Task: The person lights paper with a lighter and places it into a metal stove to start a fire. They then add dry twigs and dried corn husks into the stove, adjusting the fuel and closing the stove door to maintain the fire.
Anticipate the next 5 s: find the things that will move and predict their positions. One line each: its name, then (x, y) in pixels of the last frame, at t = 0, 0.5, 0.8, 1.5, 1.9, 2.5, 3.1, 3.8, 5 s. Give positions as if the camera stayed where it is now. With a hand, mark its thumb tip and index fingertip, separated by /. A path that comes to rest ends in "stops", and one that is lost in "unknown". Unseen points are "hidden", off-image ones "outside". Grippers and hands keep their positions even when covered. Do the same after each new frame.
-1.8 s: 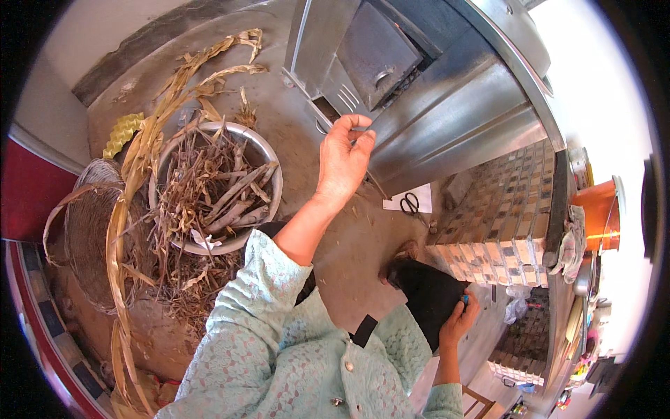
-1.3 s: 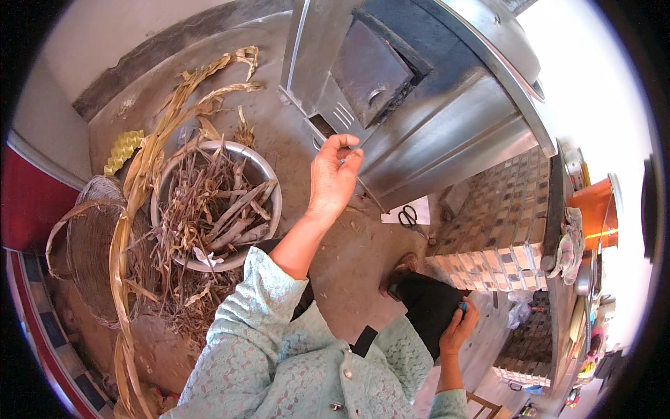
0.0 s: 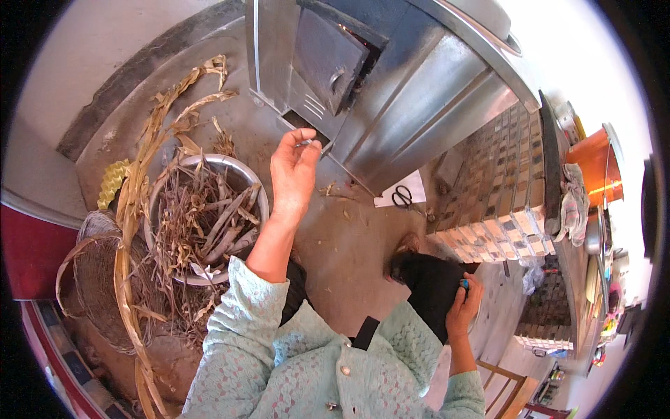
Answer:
blue lighter: (465, 284) (466, 280) (466, 278) hidden hidden (465, 277) (464, 275) (462, 275) (454, 276)
left hand: (316, 144)/(315, 136) (321, 146)/(316, 136) (313, 142)/(294, 122) (309, 137)/(280, 107) (308, 140)/(279, 110) (299, 140)/(271, 111) (305, 142)/(281, 108) (296, 150)/(278, 115) (294, 147)/(280, 116)
right hand: (463, 287)/(465, 281) (462, 284)/(466, 275) (462, 283)/(468, 273) (463, 280)/(469, 268) (461, 284)/(467, 271) (461, 281)/(465, 273) (461, 280)/(465, 269) (456, 280)/(461, 271) (449, 280)/(454, 272)

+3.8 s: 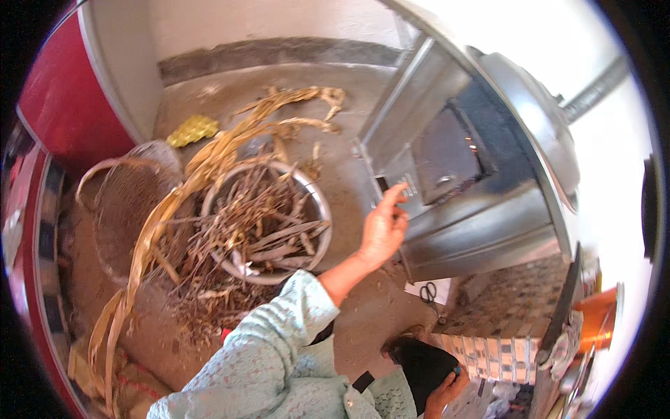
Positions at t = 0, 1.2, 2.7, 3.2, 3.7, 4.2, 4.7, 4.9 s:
blue lighter: (457, 370) (452, 368) (476, 363) stops
left hand: (398, 218)/(402, 186) (396, 215)/(401, 186) (399, 218)/(405, 194) (394, 215)/(400, 199) (395, 215)/(399, 201) (392, 220)/(400, 204) (398, 222)/(403, 206) (397, 222)/(405, 208)
right hand: (452, 372)/(458, 367) (446, 370)/(453, 365) (485, 359)/(482, 353) (481, 365)/(485, 357) stops

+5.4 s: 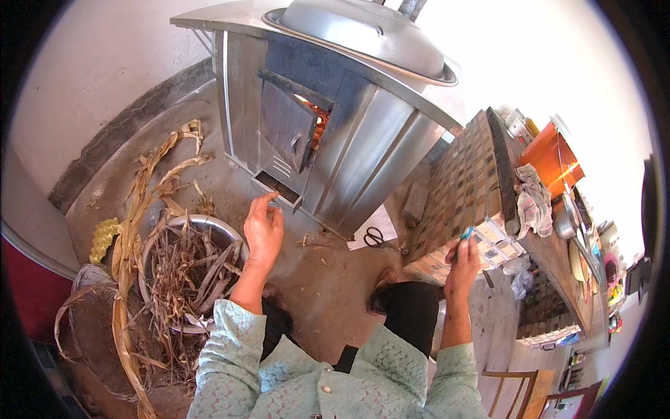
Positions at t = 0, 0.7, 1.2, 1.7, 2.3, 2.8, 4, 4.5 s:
blue lighter: (464, 237) (463, 109) (496, 185) (411, 218) (376, 243) (365, 256) stops
left hand: (277, 212)/(275, 195) (283, 214)/(283, 196) (280, 215)/(282, 199) (278, 216)/(278, 202) (294, 232)/(293, 214) (308, 253)/(303, 230) (259, 233)/(249, 222) (229, 374)/(222, 370)
right hand: (465, 241)/(464, 231) (462, 110)/(463, 101) (492, 186)/(495, 181) (416, 217)/(417, 217) (384, 246)/(381, 244) (372, 257)/(370, 256) (402, 220)/(398, 221) (411, 218)/(407, 220)

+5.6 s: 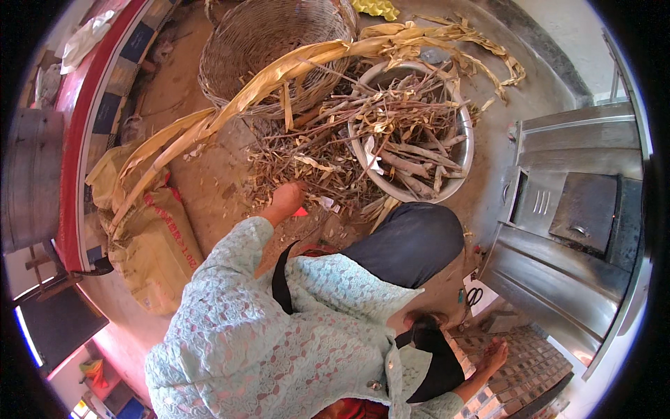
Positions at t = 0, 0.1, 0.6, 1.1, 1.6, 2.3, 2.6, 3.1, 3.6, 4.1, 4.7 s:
silver pill blister pack: hidden hidden hidden hidden hidden (313, 163) (313, 176) (350, 177) (369, 175) (420, 164) (577, 304)
left hand: (304, 192)/(301, 188) (312, 187)/(309, 185) (331, 168)/(339, 155) (329, 155)/(337, 140) (310, 165)/(316, 154) (301, 174)/(303, 163) (300, 173)/(302, 162) (342, 172)/(350, 167) (361, 168)/(366, 162) (405, 162)/(411, 151) (535, 276)/(542, 263)
right hand: (505, 343)/(504, 337) (506, 344)/(503, 339) (500, 348)/(497, 344) (497, 345)/(492, 342) (500, 341)/(496, 337) (504, 346)/(502, 340) (503, 347)/(502, 341) (500, 345)/(499, 340) (500, 345)/(499, 340) (500, 341)/(501, 336) (532, 302)/(530, 282)

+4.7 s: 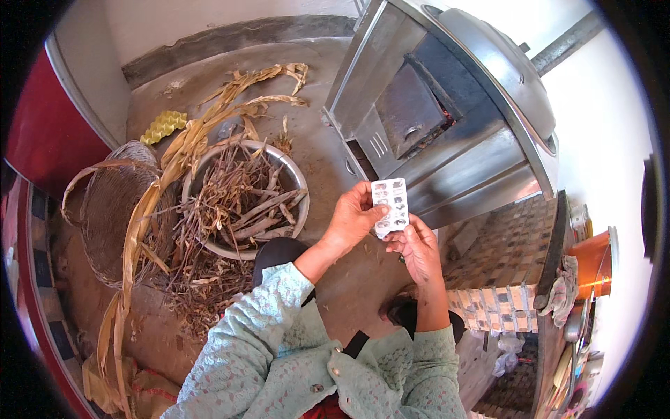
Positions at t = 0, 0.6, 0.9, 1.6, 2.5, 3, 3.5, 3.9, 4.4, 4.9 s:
silver pill blister pack: (390, 205) (429, 171) (430, 155) (417, 151) (405, 125) (446, 105) (437, 121) (429, 134) stops
metal stove door: (409, 110) (409, 110) (409, 110) (409, 110) (389, 108) (405, 109) stops
left hand: (389, 209)/(386, 194) (396, 212)/(391, 199) (397, 216)/(395, 206) (393, 218)/(392, 209) (391, 219)/(390, 209) (396, 218)/(394, 209) (394, 206)/(389, 199) (316, 176)/(309, 165) (228, 225)/(196, 192) (219, 226)/(205, 196)
right hand: (410, 225)/(397, 214) (433, 185)/(437, 182) (432, 167)/(446, 158) (415, 161)/(430, 152) (405, 135)/(414, 130) (429, 102)/(431, 101) (448, 233)/(448, 223) (489, 281)/(487, 270) (487, 290)/(482, 282) (486, 292)/(481, 285)

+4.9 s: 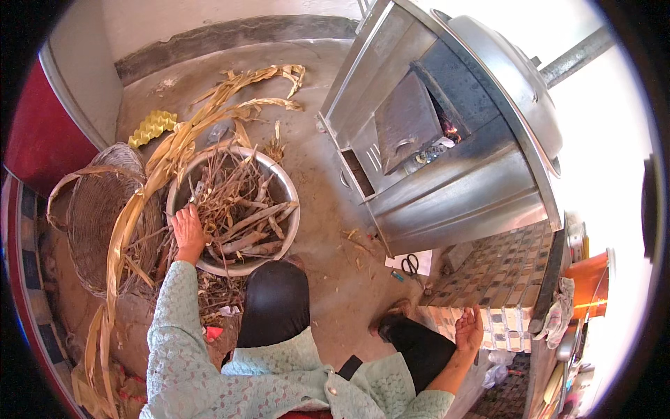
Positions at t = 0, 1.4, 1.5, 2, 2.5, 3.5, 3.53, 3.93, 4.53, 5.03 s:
metal stove door: (406, 120) (406, 120) (406, 120) (407, 119) (371, 88) stops
bundle of dry twigs: (211, 204) (204, 173) (207, 172) (248, 173) (286, 171) (320, 179) (328, 175) (379, 149) (367, 144) (395, 133)
left hand: (205, 237)/(189, 205) (191, 213)/(172, 177) (195, 212)/(175, 174) (219, 221)/(214, 171) (253, 209)/(255, 161) (292, 204)/(295, 166) (299, 199)/(304, 162) (351, 158)/(358, 136) (336, 168)/(342, 135) (371, 147)/(375, 126)
right hand: (480, 312)/(476, 304) (455, 251)/(453, 239) (448, 222)/(451, 207) (398, 165)/(420, 146) (432, 256)/(439, 229) (436, 354)/(450, 341) stops

